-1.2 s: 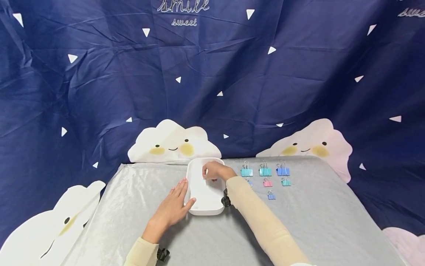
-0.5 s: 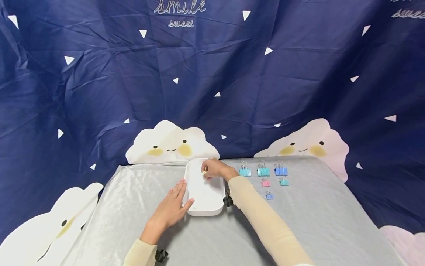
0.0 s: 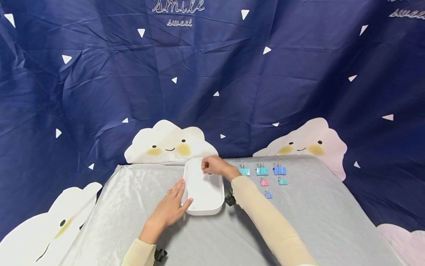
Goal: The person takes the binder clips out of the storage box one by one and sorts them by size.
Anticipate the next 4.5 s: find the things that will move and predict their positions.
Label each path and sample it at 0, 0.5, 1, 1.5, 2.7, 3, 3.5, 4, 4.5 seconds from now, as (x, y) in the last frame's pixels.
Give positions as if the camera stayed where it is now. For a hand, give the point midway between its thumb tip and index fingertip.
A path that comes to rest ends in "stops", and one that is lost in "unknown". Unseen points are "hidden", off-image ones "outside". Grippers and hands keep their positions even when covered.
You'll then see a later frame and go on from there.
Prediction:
small yellow binder clip: (205, 172) (208, 171) (217, 171) (226, 172) (252, 173) (260, 176) (273, 181) (281, 188) (285, 191)
right hand: (209, 172) (214, 170) (222, 169) (232, 169) (259, 171) (267, 174) (280, 179) (288, 186) (292, 190)

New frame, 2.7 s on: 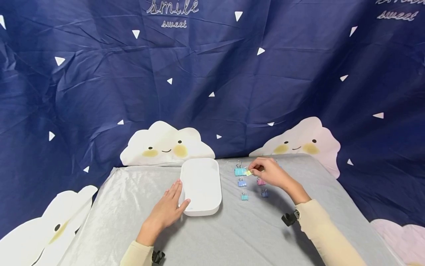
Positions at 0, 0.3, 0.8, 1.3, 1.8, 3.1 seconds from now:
small yellow binder clip: (248, 173) (257, 175) (269, 180) (277, 187) (281, 190) hidden
right hand: (255, 170) (263, 173) (276, 178) (284, 184) (288, 188) unknown

